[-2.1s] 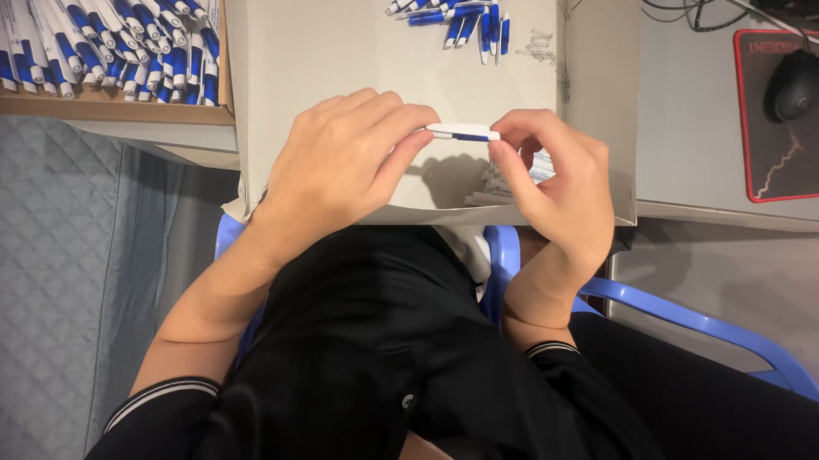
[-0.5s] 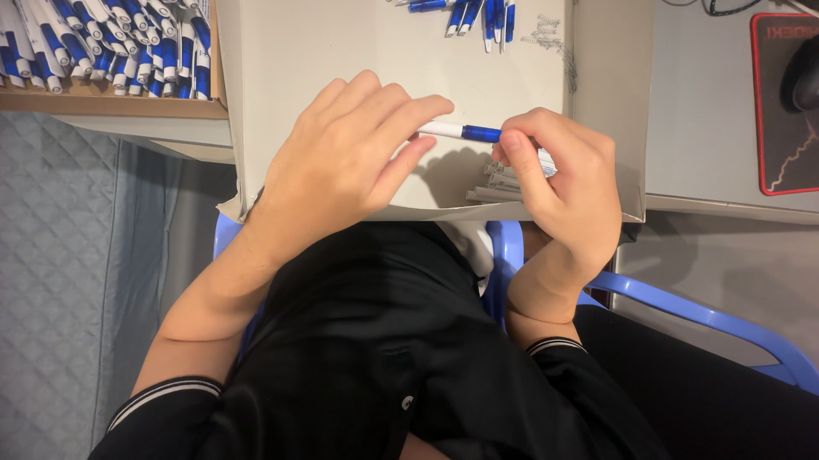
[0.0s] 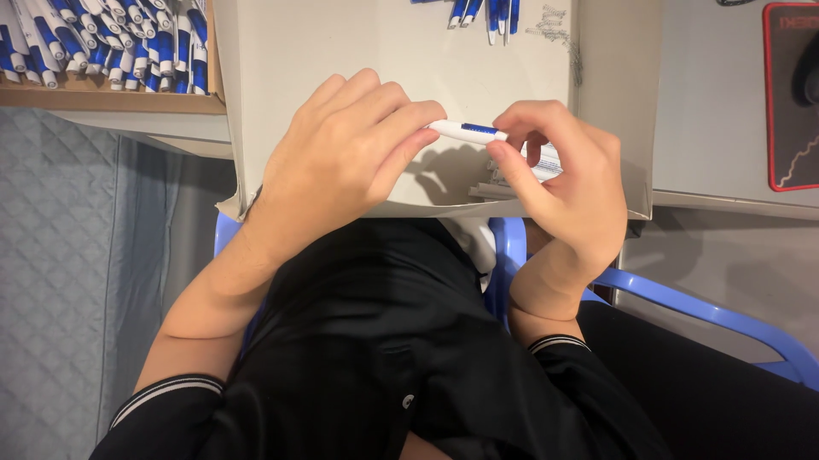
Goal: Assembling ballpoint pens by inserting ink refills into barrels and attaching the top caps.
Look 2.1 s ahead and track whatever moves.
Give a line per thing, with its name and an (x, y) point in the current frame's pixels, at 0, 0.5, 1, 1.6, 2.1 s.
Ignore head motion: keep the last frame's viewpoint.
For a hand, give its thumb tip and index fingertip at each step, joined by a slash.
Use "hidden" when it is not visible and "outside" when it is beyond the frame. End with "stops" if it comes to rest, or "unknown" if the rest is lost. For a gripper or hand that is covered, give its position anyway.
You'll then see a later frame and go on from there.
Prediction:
left hand: (432, 126)/(431, 120) (400, 123)/(427, 111) (412, 123)/(439, 113) stops
right hand: (498, 141)/(504, 136) (506, 130)/(506, 140) (524, 120)/(512, 167) (511, 128)/(506, 144) (509, 127)/(504, 164)

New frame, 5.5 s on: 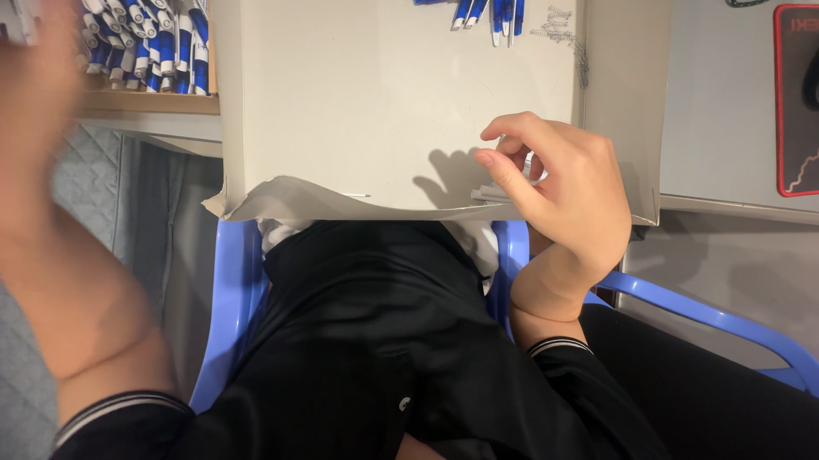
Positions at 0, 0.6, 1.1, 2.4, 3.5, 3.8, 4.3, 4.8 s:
thin ink refill: (351, 194) (354, 195) (364, 184) (404, 91) (388, 84) (387, 87) stops
small metal spring: hidden hidden hidden hidden hidden (428, 63) (406, 75) (397, 80)
left hand: outside/(40, 31) (326, 181)/(318, 172) (319, 156)/(333, 157) (377, 92)/(366, 107) (360, 84)/(352, 115) (352, 88)/(363, 113) (352, 93)/(365, 114) (366, 96)/(351, 122)
right hand: (488, 149)/(491, 147) (487, 149)/(491, 143) (486, 148)/(491, 143) (584, 27)/(576, 32) (510, 10)/(501, 15) (433, 72)/(427, 70) (418, 78)/(413, 82) (410, 85)/(401, 87)

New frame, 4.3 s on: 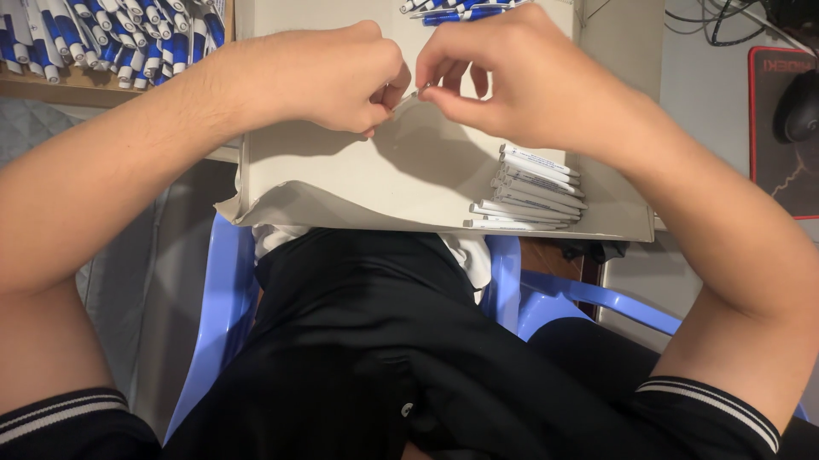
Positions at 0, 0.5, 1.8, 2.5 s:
thin ink refill: (398, 106) (397, 105) (387, 116) (384, 118)
left hand: (363, 104)/(374, 125) (376, 107)/(360, 131) (402, 98)/(397, 94) (399, 101)/(390, 98)
right hand: (432, 94)/(428, 97) (421, 99)/(412, 101) (435, 120)/(432, 115) (537, 129)/(540, 127)

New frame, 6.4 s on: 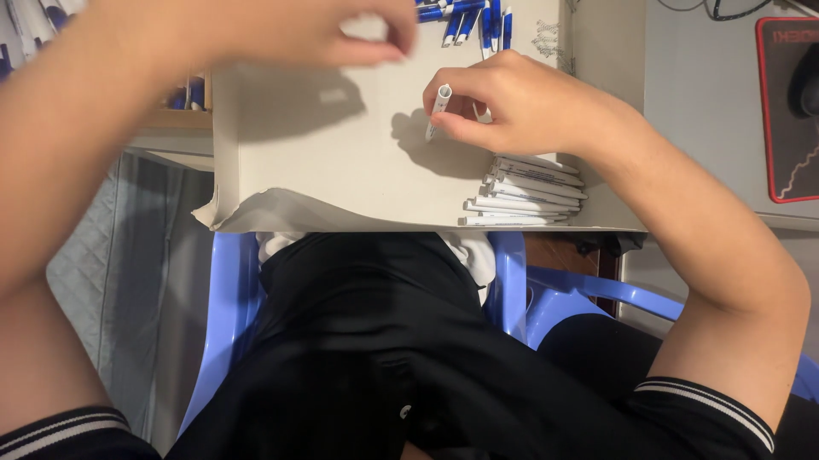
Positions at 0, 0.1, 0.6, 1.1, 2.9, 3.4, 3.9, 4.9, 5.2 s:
white pen barrel: (438, 112) (437, 113) (435, 116) (435, 115) (434, 114) (436, 113) (447, 84) (448, 62) (457, 94)
small beige click insert: hidden hidden (447, 84) (447, 85) (438, 95) (441, 89) (425, 43) hidden hidden
blue pen top cap with white clip: hidden hidden hidden hidden hidden hidden hidden (407, 60) (417, 94)
left hand: (407, 66)/(412, 69) (421, 79)/(420, 87) (400, 53)/(417, 78) (402, 48)/(412, 76) unknown
right hand: (442, 123)/(436, 121) (441, 123)/(440, 121) (441, 124)/(436, 121) (439, 125)/(440, 125) (436, 124)/(427, 126) (437, 117)/(438, 123) (442, 82)/(472, 95) (466, 75)/(488, 78) (486, 91)/(490, 100)

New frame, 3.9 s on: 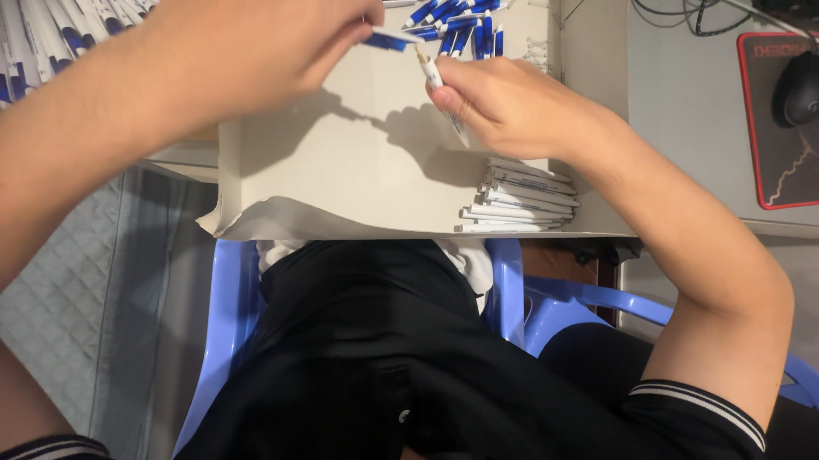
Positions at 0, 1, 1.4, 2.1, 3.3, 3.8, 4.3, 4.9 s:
white pen barrel: (442, 95) (442, 73) (450, 103) (455, 128) (476, 152) (463, 141) (469, 130) (469, 132)
blue pen top cap with white clip: hidden (402, 72) (411, 103) (417, 128) (396, 136) (385, 141) (394, 130) (395, 132)
right hand: (436, 93)/(465, 105) (459, 86)/(480, 89) (478, 101)/(481, 109) (467, 128)/(465, 130) (525, 159)/(509, 150) (515, 145)/(502, 139) (520, 137)/(503, 123) (524, 134)/(507, 130)

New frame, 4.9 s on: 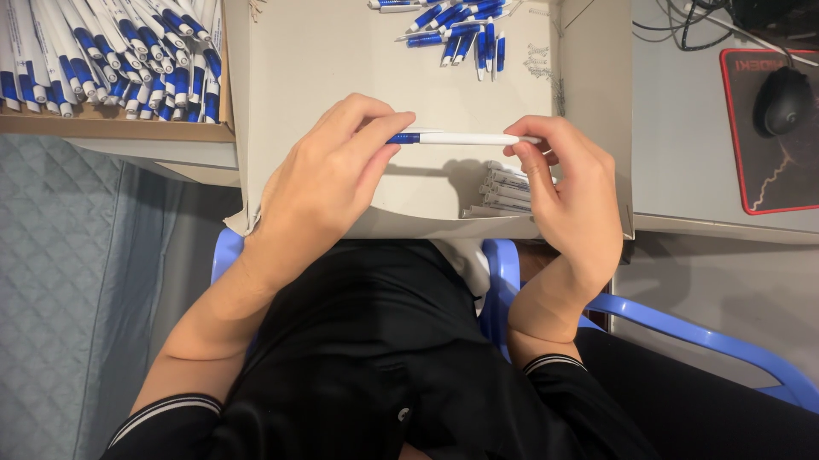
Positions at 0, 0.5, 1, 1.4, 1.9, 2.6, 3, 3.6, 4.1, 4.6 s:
right hand: (526, 141)/(510, 138) (516, 153)/(516, 133) (528, 147)/(512, 149) (512, 156)/(511, 136) (524, 146)/(510, 144) (523, 149)/(511, 149) (521, 150)/(514, 147) (526, 147)/(513, 170) (523, 150)/(517, 140) (526, 149)/(512, 160)

